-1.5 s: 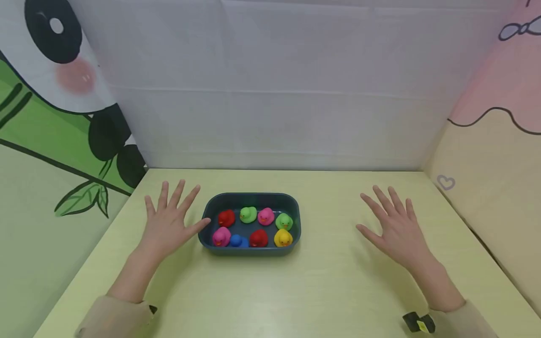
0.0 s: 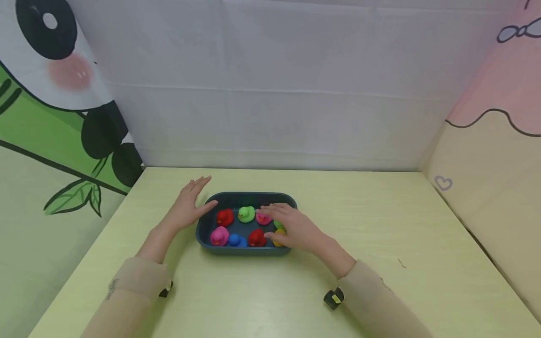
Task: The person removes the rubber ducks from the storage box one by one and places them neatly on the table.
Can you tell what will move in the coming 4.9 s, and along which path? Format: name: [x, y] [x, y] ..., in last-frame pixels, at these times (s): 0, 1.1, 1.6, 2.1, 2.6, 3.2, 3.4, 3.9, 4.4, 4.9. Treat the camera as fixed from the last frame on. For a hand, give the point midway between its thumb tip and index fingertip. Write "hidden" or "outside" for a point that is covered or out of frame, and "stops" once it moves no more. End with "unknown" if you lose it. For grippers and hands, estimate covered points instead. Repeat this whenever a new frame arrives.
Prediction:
red rubber duck: [256, 238] [255, 239] [257, 238] [264, 231] [282, 224] [311, 207] [316, 201] [318, 193] stops
right hand: [254, 225] [245, 241] [247, 239] [255, 231] [274, 224] [304, 207] [309, 201] [311, 193] stops

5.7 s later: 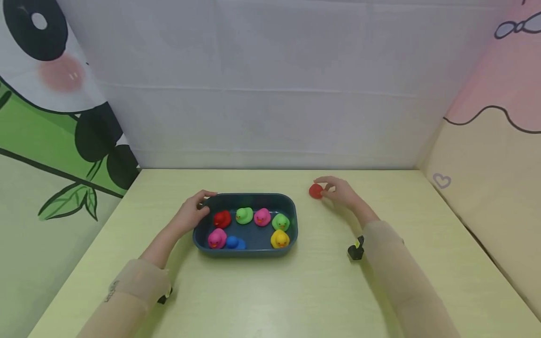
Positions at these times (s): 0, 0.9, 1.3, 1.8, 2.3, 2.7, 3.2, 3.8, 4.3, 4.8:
yellow rubber duck: [280, 239] [280, 239] [280, 239] [280, 239] [280, 239] [280, 239] [280, 240] [278, 241] [276, 236] [283, 226]
right hand: [311, 187] [300, 190] [290, 201] [278, 219] [272, 229] [272, 234] [273, 238] [272, 239] [270, 236] [278, 225]

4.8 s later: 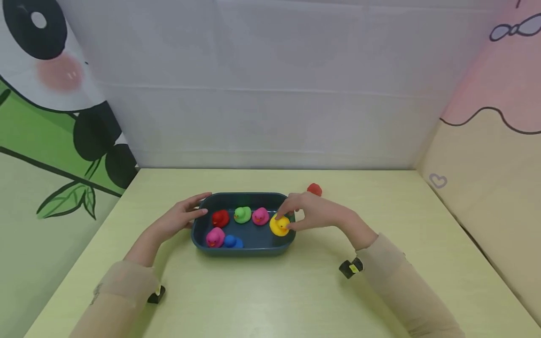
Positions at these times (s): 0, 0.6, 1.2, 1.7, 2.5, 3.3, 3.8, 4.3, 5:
yellow rubber duck: [280, 225] [304, 210] [324, 196] [334, 192] stops
right hand: [275, 224] [299, 209] [320, 197] [328, 192] [329, 192] [326, 188] [325, 188] [322, 187] [310, 188]

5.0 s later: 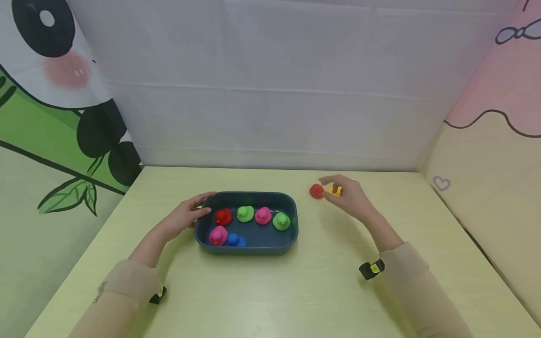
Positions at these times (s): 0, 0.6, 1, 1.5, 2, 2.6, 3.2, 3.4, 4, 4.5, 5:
green rubber duck: [281, 222] [281, 222] [281, 222] [281, 222] [282, 220] [280, 221] [280, 219] [281, 217] [281, 212] [288, 203] [303, 195]
right hand: [314, 188] [297, 198] [285, 207] [277, 213] [275, 216] [273, 219] [273, 217] [274, 214] [275, 211] [282, 203] [297, 194]

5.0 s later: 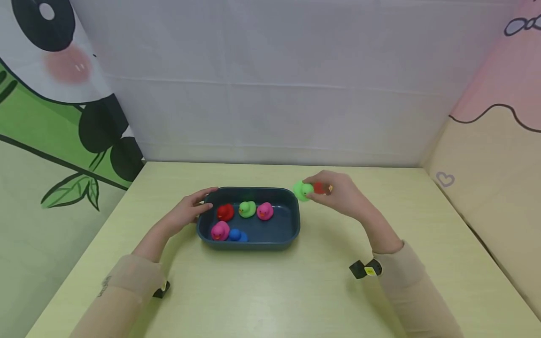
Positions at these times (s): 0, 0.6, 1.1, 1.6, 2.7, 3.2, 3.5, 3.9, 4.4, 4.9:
green rubber duck: [303, 191] [332, 177] [353, 171] [360, 179] [357, 188] stops
right hand: [298, 190] [326, 178] [347, 171] [353, 178] [352, 185] [352, 183] [352, 182] [350, 180] [340, 176] [322, 177]

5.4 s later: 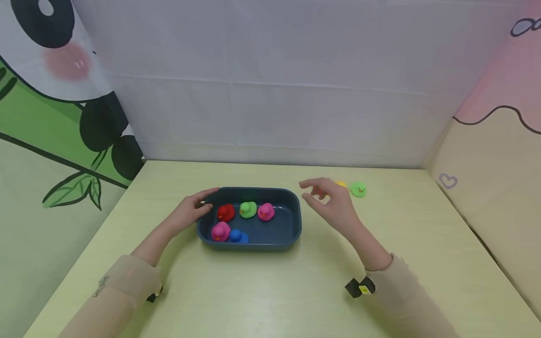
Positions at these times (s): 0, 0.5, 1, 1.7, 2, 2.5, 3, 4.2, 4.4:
blue rubber duck: [238, 237] [238, 237] [238, 237] [238, 237] [238, 237] [237, 236] [241, 234] [271, 217] [280, 213]
right hand: [294, 190] [269, 201] [246, 218] [230, 224] [229, 232] [227, 235] [231, 231] [261, 212] [271, 208]

